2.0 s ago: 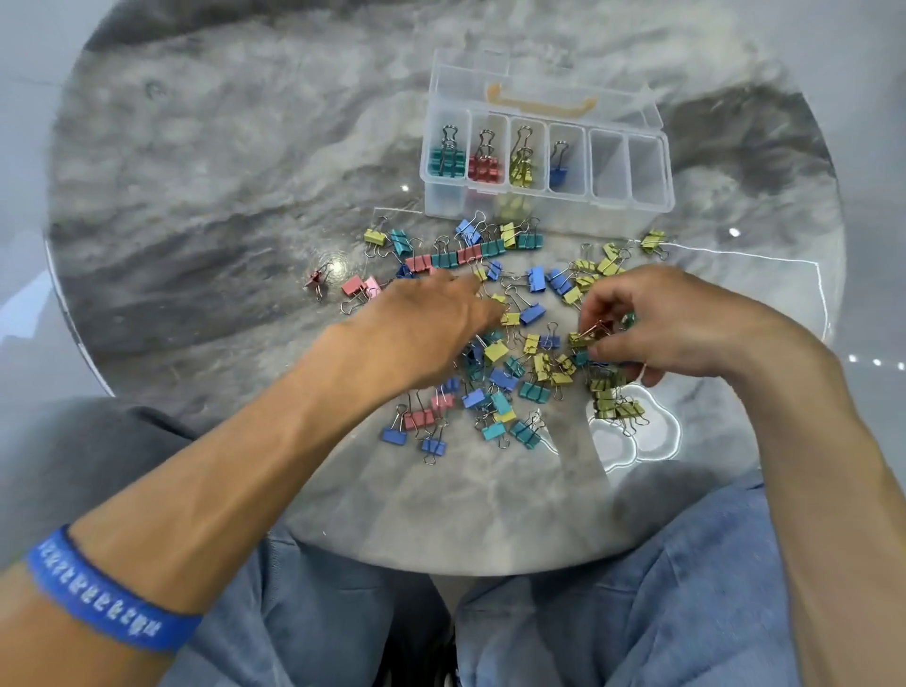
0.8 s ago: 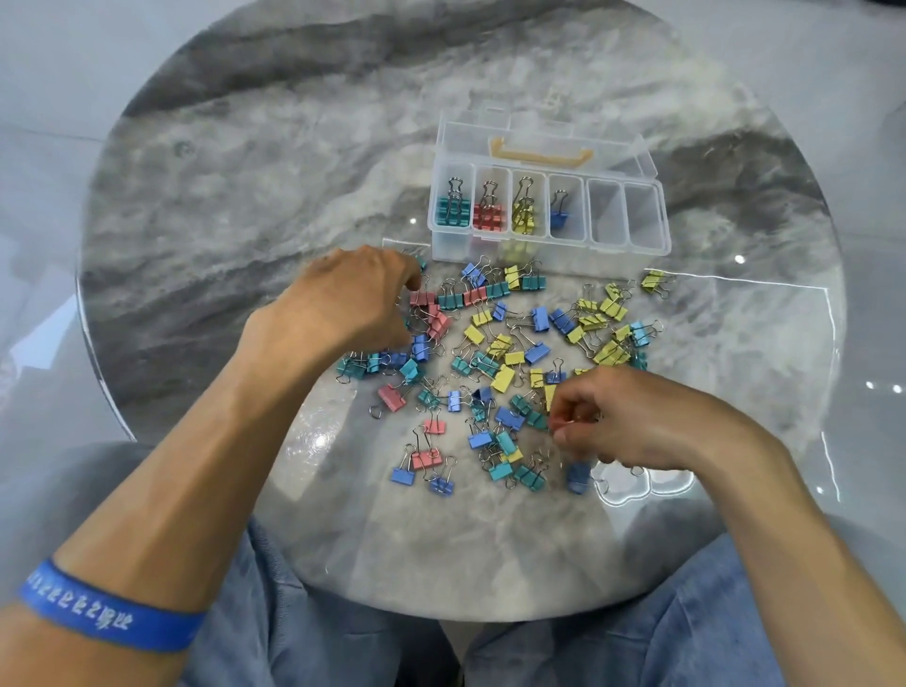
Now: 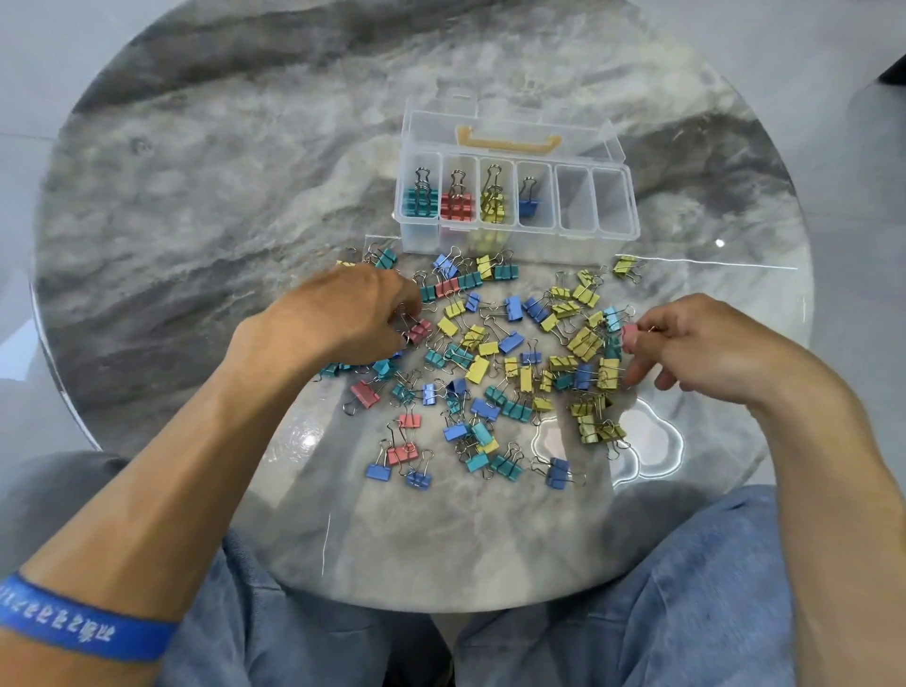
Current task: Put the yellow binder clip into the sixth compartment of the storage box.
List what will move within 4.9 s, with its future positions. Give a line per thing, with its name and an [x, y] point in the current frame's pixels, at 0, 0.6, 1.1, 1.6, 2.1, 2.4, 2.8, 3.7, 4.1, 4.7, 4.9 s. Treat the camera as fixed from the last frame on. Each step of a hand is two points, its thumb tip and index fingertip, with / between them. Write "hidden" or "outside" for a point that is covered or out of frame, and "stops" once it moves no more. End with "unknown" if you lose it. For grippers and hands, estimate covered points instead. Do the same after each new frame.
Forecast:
large yellow binder clip: [609, 374] [608, 376] [599, 330] [516, 293] [491, 267] [460, 287] [464, 272] [513, 259] [543, 103] [504, 151] [503, 156]
left hand: [399, 332]/[415, 310] [380, 325]/[422, 309] [511, 319]/[516, 288] [523, 316]/[516, 323] [480, 264]/[496, 297] [501, 301]/[464, 283] [486, 290]/[469, 270] [502, 264]/[502, 269] [490, 255]/[505, 260] [512, 272]/[526, 279] [507, 268]/[523, 273]
right hand: [618, 334]/[621, 365] [626, 370]/[647, 375] [608, 332]/[614, 353] [552, 302]/[557, 318] [547, 277]/[543, 292] [497, 308]/[492, 315] [490, 300]/[478, 303] [504, 277]/[504, 266] [537, 125]/[533, 92] [502, 160]/[502, 162] [498, 169]/[498, 160]

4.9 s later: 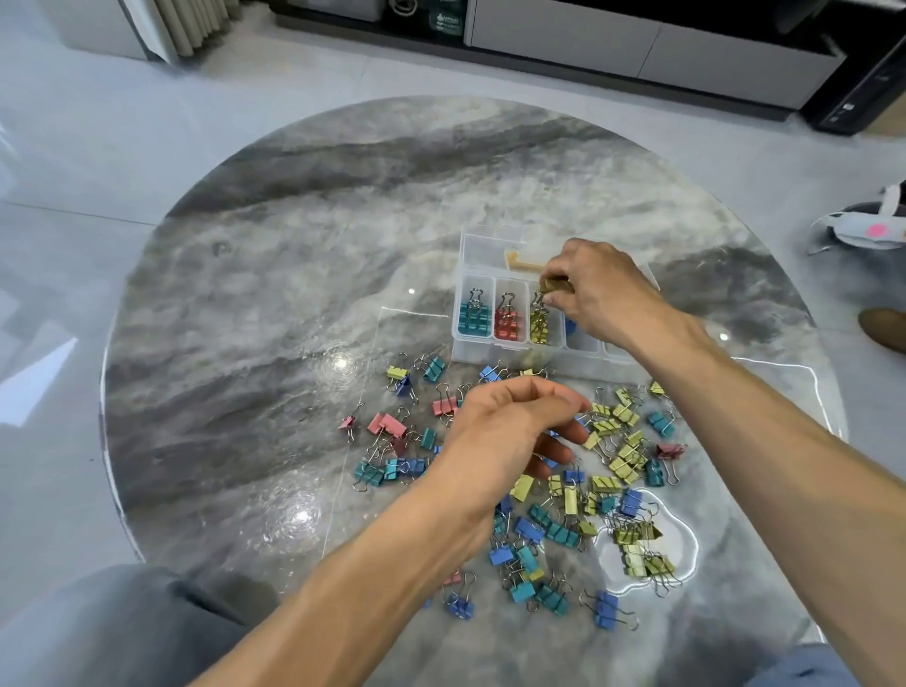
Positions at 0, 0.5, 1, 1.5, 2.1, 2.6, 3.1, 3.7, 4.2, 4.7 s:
large yellow binder clip: [553, 286] [543, 286] [541, 297] stops
yellow binder clip: hidden hidden hidden hidden hidden hidden [586, 398] [548, 395] [570, 393] [556, 377]
left hand: [572, 405]/[586, 410] [568, 404]/[577, 408] [566, 399]/[575, 406] [569, 403]/[577, 411] [503, 369]/[524, 354] [490, 356]/[514, 343] [604, 419]/[587, 409] [594, 412]/[572, 404] [579, 406]/[581, 397] [564, 389]/[557, 385]
right hand: [546, 295]/[545, 286] [546, 295]/[553, 288] [559, 297]/[546, 300] [562, 298]/[536, 297] [667, 438]/[664, 427] [623, 460]/[632, 461] [599, 411]/[596, 419] [579, 407]/[566, 410] [567, 407]/[570, 416] [566, 405]/[561, 403]

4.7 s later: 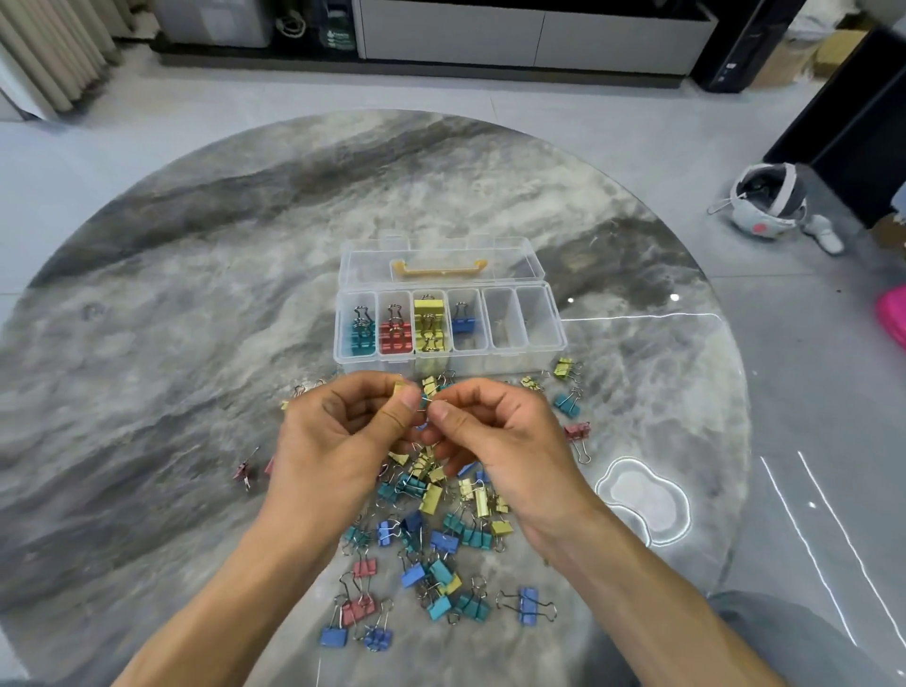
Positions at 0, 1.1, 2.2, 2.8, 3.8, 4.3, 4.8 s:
yellow binder clip: [402, 390] [477, 324] [477, 324] [477, 324] hidden hidden hidden
yellow binder clip: hidden hidden [400, 384] [397, 380] [500, 315] [494, 318] [487, 322]
left hand: [417, 399]/[418, 394] [344, 364]/[358, 356] [414, 395]/[426, 381] [411, 398]/[404, 390] [387, 378]/[396, 364] [397, 383]/[400, 372] [381, 382]/[390, 369]
right hand: [431, 413]/[426, 412] [552, 282]/[556, 288] [433, 394]/[430, 399] [423, 397]/[423, 407] [499, 293]/[499, 295] [491, 318]/[496, 316] [533, 307]/[532, 308]

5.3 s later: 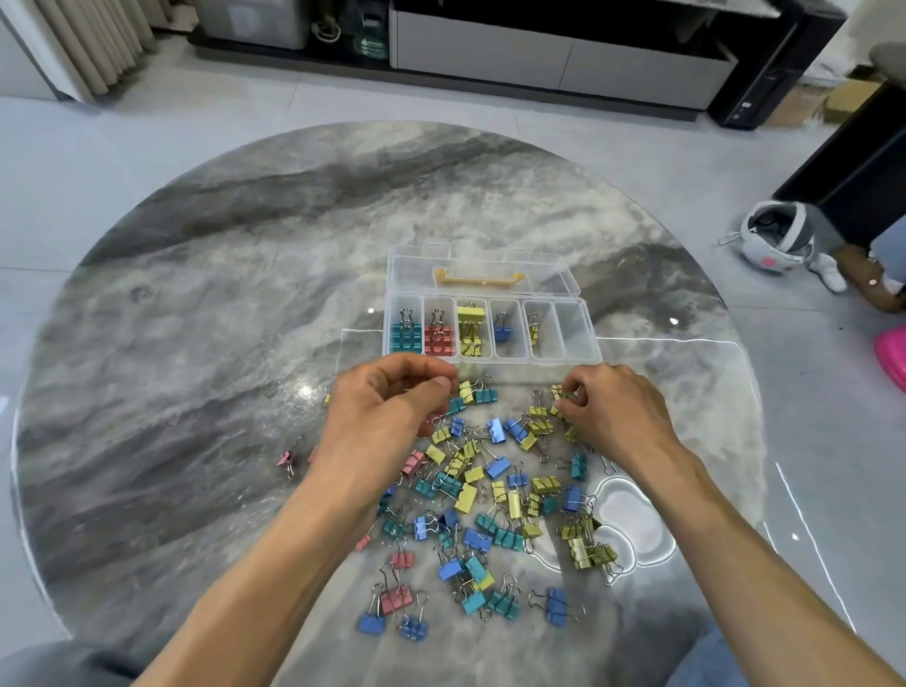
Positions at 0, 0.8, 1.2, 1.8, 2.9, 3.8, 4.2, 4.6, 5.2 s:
yellow binder clip: [559, 392] [505, 393] [465, 393] [544, 312] [537, 349] [537, 349] [537, 349] hidden hidden
yellow binder clip: hidden hidden hidden [543, 414] [540, 423] [504, 420] [478, 418] [551, 328] [536, 335]
left hand: [446, 386]/[458, 376] [466, 394]/[470, 399] [475, 406]/[464, 396] [464, 389]/[463, 368] [436, 389]/[449, 380] [500, 422]/[496, 405] [492, 423]/[499, 385] [472, 402]/[477, 385] [477, 403]/[484, 392]
right hand: [562, 398]/[564, 399] [491, 395]/[492, 397] [484, 401]/[480, 406] [565, 312]/[561, 310] [520, 434]/[529, 418] [498, 423]/[494, 422] [499, 418]/[500, 413] [557, 320]/[557, 322] [547, 306]/[544, 308]

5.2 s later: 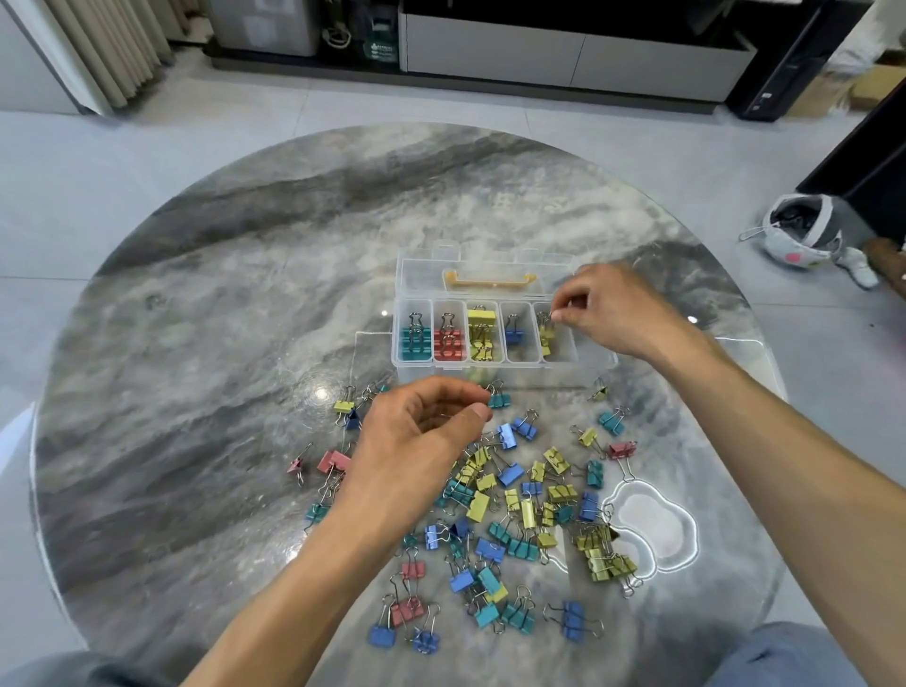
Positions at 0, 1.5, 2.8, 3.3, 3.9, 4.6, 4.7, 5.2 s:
yellow binder clip: [602, 394] [602, 394] hidden [628, 393] [506, 410] [583, 351] [582, 352] hidden
left hand: [487, 411]/[495, 399] [482, 411]/[493, 399] [488, 423]/[501, 414] [495, 415]/[506, 405] [513, 420]/[518, 410] [461, 389]/[473, 378] [459, 389]/[472, 377] [406, 362]/[419, 347]
right hand: [561, 309]/[558, 311] [592, 402]/[598, 403] [578, 389]/[600, 375] [605, 404]/[602, 387] [506, 430]/[508, 450] [583, 337]/[582, 339] [584, 338]/[582, 340] [512, 393]/[513, 394]

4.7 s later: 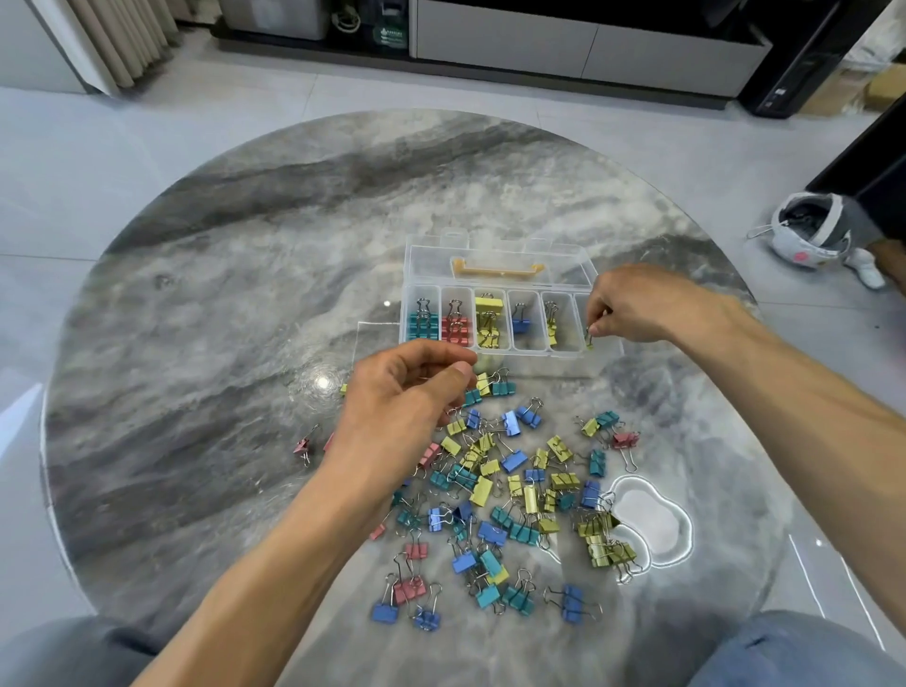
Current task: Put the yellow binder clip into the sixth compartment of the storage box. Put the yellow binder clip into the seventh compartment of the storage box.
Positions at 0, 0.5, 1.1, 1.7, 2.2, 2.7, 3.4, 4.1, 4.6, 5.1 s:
yellow binder clip: [483, 384] [483, 384] [471, 395] hidden hidden [570, 308] [558, 340] stops
left hand: [466, 372]/[479, 361] [414, 344]/[427, 330] [443, 359]/[452, 337] [508, 405]/[510, 415] [502, 394]/[504, 402] [484, 380]/[491, 364] [480, 375]/[490, 368] [482, 381]/[491, 375] [477, 387]/[490, 382] [473, 381]/[488, 376]
right hand: [589, 328]/[587, 330] [517, 379]/[518, 380] [492, 380]/[488, 394] [503, 392]/[501, 403] [510, 386]/[506, 395] [576, 297]/[575, 298] [574, 297]/[575, 294] [564, 325]/[547, 337] [589, 442]/[574, 437] [598, 445]/[593, 432]

